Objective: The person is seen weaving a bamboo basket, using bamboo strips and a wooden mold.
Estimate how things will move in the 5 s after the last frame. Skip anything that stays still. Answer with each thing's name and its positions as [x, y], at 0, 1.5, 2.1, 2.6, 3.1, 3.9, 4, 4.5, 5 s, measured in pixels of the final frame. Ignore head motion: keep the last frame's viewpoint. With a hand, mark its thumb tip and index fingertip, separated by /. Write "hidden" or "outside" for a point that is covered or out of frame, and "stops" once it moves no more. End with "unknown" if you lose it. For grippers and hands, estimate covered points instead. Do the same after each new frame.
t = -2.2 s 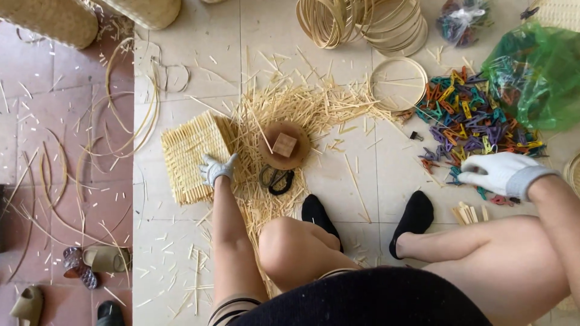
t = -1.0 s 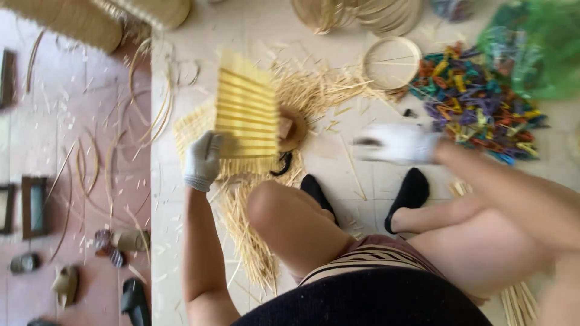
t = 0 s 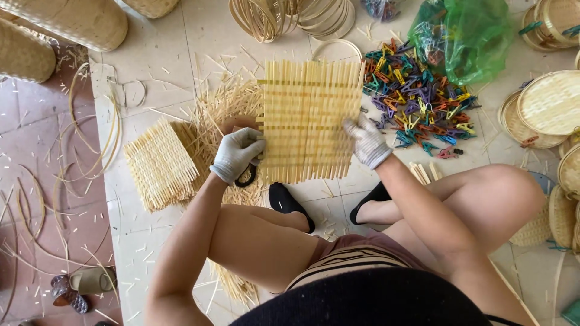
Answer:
square woven bamboo mat: [310, 120] [328, 112] [316, 110] [317, 107] [316, 108] [331, 101] [327, 102] [364, 92] [358, 86]
round wooden mold with block handle: [239, 128] [314, 108] [345, 108] [344, 104] [343, 105] [327, 109] [321, 113] [357, 107] [357, 102]
left hand: [263, 143]/[264, 141] [308, 130]/[304, 96] [333, 133]/[336, 102] [333, 133]/[337, 101] [333, 132]/[337, 99] [338, 127]/[337, 99] [337, 125]/[335, 97] [308, 115]/[314, 88] [292, 146]/[287, 142]
right hand: [347, 122]/[342, 111] [352, 116]/[339, 112] [362, 112]/[341, 110] [364, 112]/[342, 108] [365, 114]/[341, 109] [361, 113]/[345, 95] [354, 114]/[346, 87] [372, 107]/[365, 84] [392, 105]/[385, 85]

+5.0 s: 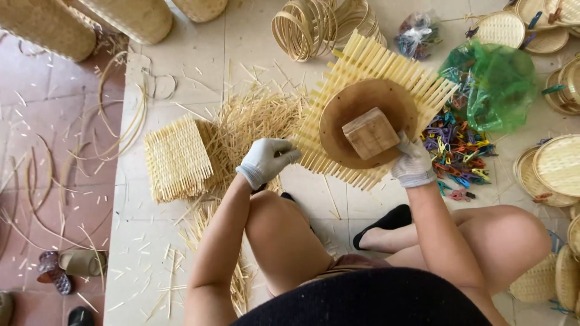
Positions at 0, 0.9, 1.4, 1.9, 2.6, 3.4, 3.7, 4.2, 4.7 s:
square woven bamboo mat: [372, 110] [356, 118] [354, 113] [411, 107] [412, 114] [354, 167] [344, 172] [343, 157] [347, 160]
round wooden mold with block handle: [369, 124] [357, 128] [353, 122] [405, 116] hidden hidden hidden hidden hidden
loose bamboo strip: hidden [205, 101] [192, 166] [181, 215] hidden hidden hidden hidden hidden
left hand: [299, 156]/[294, 152] [221, 119]/[228, 127] [286, 147]/[285, 145] [210, 242]/[207, 233] [266, 205]/[261, 195] [308, 207]/[301, 198] [294, 163]/[296, 157] [336, 164]/[345, 151] [337, 149]/[332, 132]
right hand: [401, 134]/[396, 115] [386, 135]/[382, 113] [383, 129]/[377, 109] [433, 123]/[431, 112] [445, 129]/[426, 105] [366, 179]/[347, 176] [360, 185]/[345, 183] [364, 170]/[349, 168] [363, 162]/[359, 127]

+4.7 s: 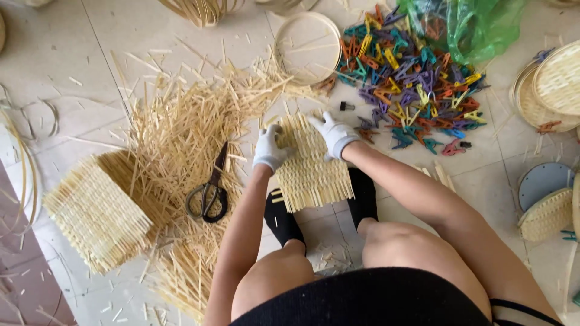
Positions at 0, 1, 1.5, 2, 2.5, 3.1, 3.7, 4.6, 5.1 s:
square woven bamboo mat: [308, 161] [306, 150] [302, 141] [303, 147] [299, 134] [303, 143] [303, 146] [300, 152] [303, 146]
left hand: [293, 150]/[280, 128] [286, 151]/[286, 132] [301, 186]/[299, 144] [296, 185]/[301, 148] [315, 184]/[312, 148] [318, 182]/[311, 149] [319, 183]/[312, 148] [283, 161]/[279, 140] [285, 169]/[292, 152]
right hand: [327, 161]/[312, 114] [323, 148]/[316, 129] [329, 177]/[318, 136] [330, 175]/[317, 141] [318, 181]/[318, 141] [291, 140]/[291, 116] [294, 140]/[295, 114] [325, 149]/[323, 139] [321, 134]/[334, 119]

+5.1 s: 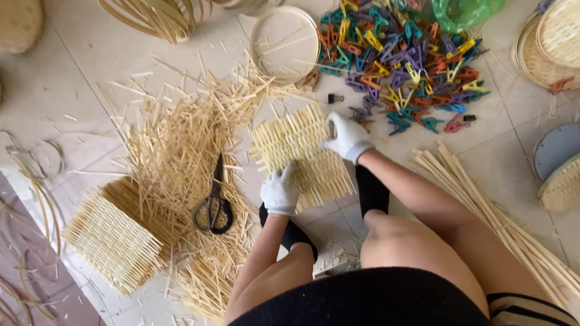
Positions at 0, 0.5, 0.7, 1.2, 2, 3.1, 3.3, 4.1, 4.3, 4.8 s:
square woven bamboo mat: [302, 157] [303, 158] [303, 158] [292, 175] [292, 175] [292, 175] [292, 175] [292, 175] [292, 175] [295, 190]
thin bamboo hoop: [285, 44] [285, 39] [344, 5] [295, 148] [299, 156] [306, 174] [308, 177] stops
left hand: [288, 180]/[293, 163] [291, 177]/[292, 164] [292, 175]/[293, 163] [263, 171]/[248, 148] [268, 167]/[261, 154] [277, 182]/[269, 168] [277, 182]/[270, 168] [276, 180]/[271, 167] [276, 181]/[270, 170] [289, 157]/[293, 146]
right hand: [320, 140]/[332, 123] [295, 60]/[294, 62] [343, 32]/[335, 38] [340, 136]/[331, 129] [325, 138]/[322, 130] [333, 159]/[333, 149] [335, 161]/[335, 152] [336, 161]/[335, 153] [335, 162]/[335, 155] [317, 150]/[311, 145]

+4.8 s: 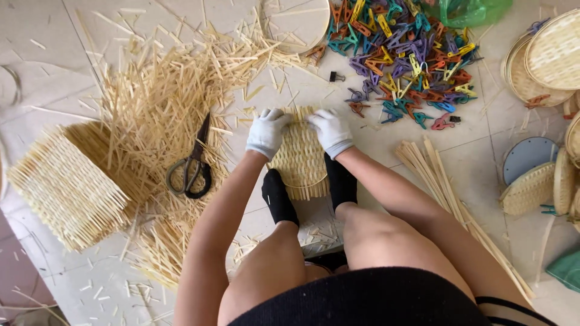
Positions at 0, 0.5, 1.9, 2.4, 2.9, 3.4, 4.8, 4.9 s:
left hand: [284, 127]/[290, 115] [284, 124]/[291, 117] [270, 140]/[271, 130] [272, 136]/[271, 130] [312, 188]/[316, 197] [285, 159]/[283, 166] [279, 133]/[281, 125] [283, 135]/[285, 128]
right hand: [312, 124]/[307, 118] [313, 120]/[305, 114] [282, 118]/[277, 104] [278, 120]/[284, 121] [257, 157]/[275, 156] [288, 96]/[300, 113] [290, 128]/[294, 122] [289, 125]/[295, 124]

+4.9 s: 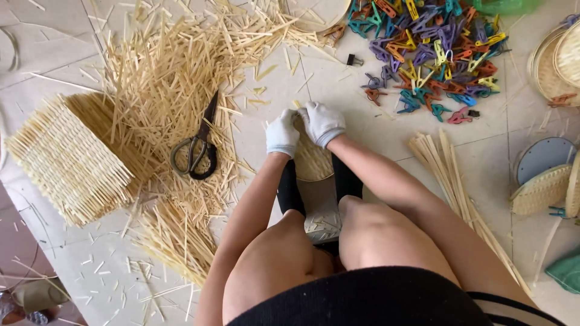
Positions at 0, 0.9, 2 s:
square woven bamboo mat: [312, 147] [310, 149] [313, 159]
thin bamboo hoop: [313, 146] [312, 149] [314, 158]
left hand: [292, 119]/[295, 112] [284, 136]/[286, 126] [282, 156]/[281, 145]
right hand: [300, 109]/[306, 109] [307, 111]/[313, 106] [284, 128]/[291, 120]

